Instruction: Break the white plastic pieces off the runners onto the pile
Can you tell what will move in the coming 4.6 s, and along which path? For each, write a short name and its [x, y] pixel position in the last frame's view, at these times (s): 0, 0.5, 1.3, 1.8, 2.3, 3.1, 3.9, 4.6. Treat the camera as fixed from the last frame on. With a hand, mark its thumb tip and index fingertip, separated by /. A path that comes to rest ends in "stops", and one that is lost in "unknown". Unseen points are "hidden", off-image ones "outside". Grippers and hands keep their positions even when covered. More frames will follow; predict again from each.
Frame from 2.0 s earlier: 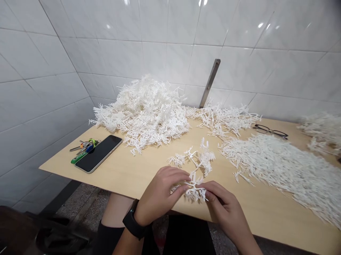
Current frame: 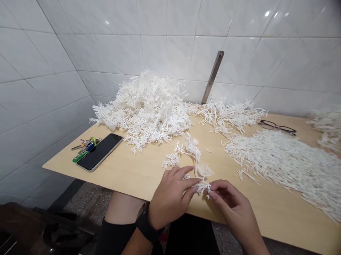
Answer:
branched white plastic runner: [193, 170] [194, 170] [193, 171] [190, 170] [190, 171] [197, 179] [193, 173] [193, 181]
left hand: [198, 187]/[205, 182] [197, 193]/[203, 186] [203, 197]/[204, 196] [200, 185]/[201, 188] [200, 187]/[193, 174] [196, 179]/[193, 190] [194, 174]/[192, 172] [195, 176]/[196, 183]
right hand: [212, 190]/[213, 192] [214, 188]/[212, 181] [207, 191]/[204, 186] [197, 194]/[199, 196] [202, 192]/[200, 202] [200, 196]/[207, 213] [237, 180]/[237, 172] [195, 196]/[199, 215]

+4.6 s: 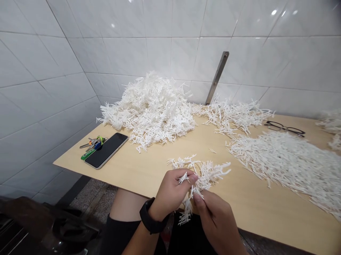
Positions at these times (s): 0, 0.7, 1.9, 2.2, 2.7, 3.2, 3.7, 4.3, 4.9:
branched white plastic runner: [197, 181] [194, 177] [196, 177] [196, 176] [180, 167] [178, 164] [183, 167] [190, 172] [190, 174]
small white plastic piece: [198, 193] [243, 187] hidden hidden hidden hidden hidden hidden hidden
small white plastic piece: hidden hidden hidden [190, 197] [243, 178] hidden hidden hidden hidden
left hand: [199, 175]/[200, 182] [194, 168]/[194, 175] [197, 172]/[205, 174] [187, 165]/[192, 174] [171, 156]/[178, 160] [168, 156]/[176, 159] unknown
right hand: [199, 195]/[203, 214] [238, 192]/[232, 183] [198, 190]/[204, 208] [195, 196]/[199, 214] [247, 183]/[241, 171] [225, 146]/[215, 145] [259, 163]/[239, 165] [196, 177]/[198, 194] [191, 191]/[201, 211]

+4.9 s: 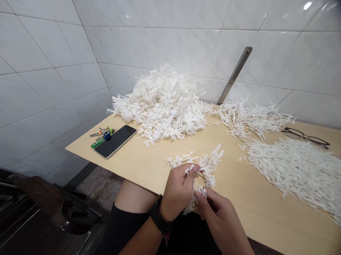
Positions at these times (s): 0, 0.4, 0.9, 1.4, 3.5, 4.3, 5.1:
branched white plastic runner: [198, 174] [194, 167] [198, 169] [198, 170] [193, 165] [202, 172] [190, 165]
left hand: [199, 165]/[206, 172] [190, 157]/[196, 163] [200, 164]/[206, 169] [196, 164]/[202, 171] [190, 158]/[197, 166] [201, 166]/[205, 178] [179, 153]/[186, 159]
right hand: [199, 191]/[208, 213] [226, 206]/[226, 219] [222, 187]/[216, 190] [198, 192]/[208, 211] unknown

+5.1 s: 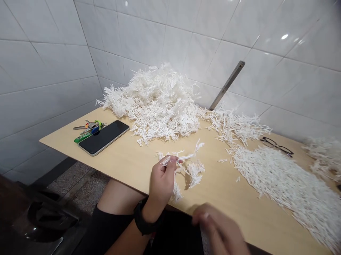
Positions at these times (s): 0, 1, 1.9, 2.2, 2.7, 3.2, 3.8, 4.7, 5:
branched white plastic runner: [184, 166] [183, 165] [194, 170] [194, 169] [196, 170] [193, 166] [193, 164] [193, 166] [190, 162]
left hand: [174, 154]/[180, 161] [183, 159]/[188, 163] [202, 187]/[207, 176] [205, 190]/[201, 159] [207, 186]/[203, 186] [199, 176]/[200, 179] [200, 177]/[200, 173] [201, 177]/[197, 188] [190, 166]/[187, 179]
right hand: [196, 222]/[192, 233] [244, 161]/[237, 158] [199, 179]/[198, 193] [204, 179]/[201, 187] [215, 181]/[209, 181] [205, 186]/[203, 173] [203, 185]/[199, 190] [203, 186]/[202, 201] [201, 199]/[203, 222]

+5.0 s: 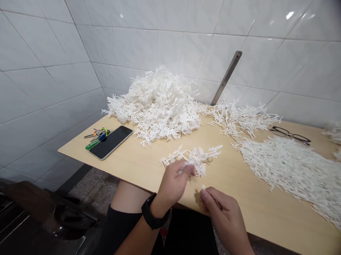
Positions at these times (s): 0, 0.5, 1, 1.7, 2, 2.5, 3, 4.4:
branched white plastic runner: [192, 159] [189, 158] [196, 165] [186, 158] [191, 161] [180, 163] [175, 160] [175, 155]
small white plastic piece: hidden hidden hidden hidden hidden [197, 196] [222, 198] hidden
left hand: [192, 163]/[191, 176] [200, 169]/[201, 180] [205, 177]/[201, 189] [200, 169]/[198, 179] [206, 180]/[201, 189] [192, 165]/[194, 174] [191, 163]/[192, 172] [194, 165]/[197, 174]
right hand: [205, 194]/[209, 216] [250, 180]/[250, 171] [208, 189]/[211, 205] [246, 183]/[245, 176] [221, 184]/[217, 196] [201, 200]/[206, 221] [228, 194]/[227, 208] [213, 196]/[219, 213]

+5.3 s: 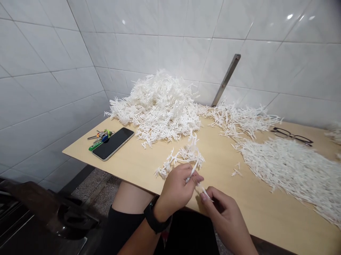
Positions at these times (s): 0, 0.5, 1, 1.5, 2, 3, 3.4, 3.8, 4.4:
branched white plastic runner: [184, 161] [180, 161] [183, 162] [179, 157] [178, 157] [182, 164] [177, 161] [176, 162] [180, 163]
small white plastic piece: hidden hidden hidden hidden hidden hidden [193, 191] [222, 196] [243, 187]
left hand: [199, 170]/[198, 182] [202, 172]/[202, 183] [200, 173]/[200, 183] [199, 168]/[198, 179] [198, 168]/[196, 180] [200, 171]/[206, 178] [195, 165]/[198, 177] [191, 161]/[193, 172] [203, 171]/[203, 178]
right hand: [204, 194]/[213, 213] [234, 183]/[234, 174] [205, 196]/[212, 218] [251, 188]/[244, 174] [239, 175]/[228, 166] [196, 184]/[195, 195] [198, 190]/[205, 208] [227, 201]/[226, 210] [202, 187]/[208, 203]

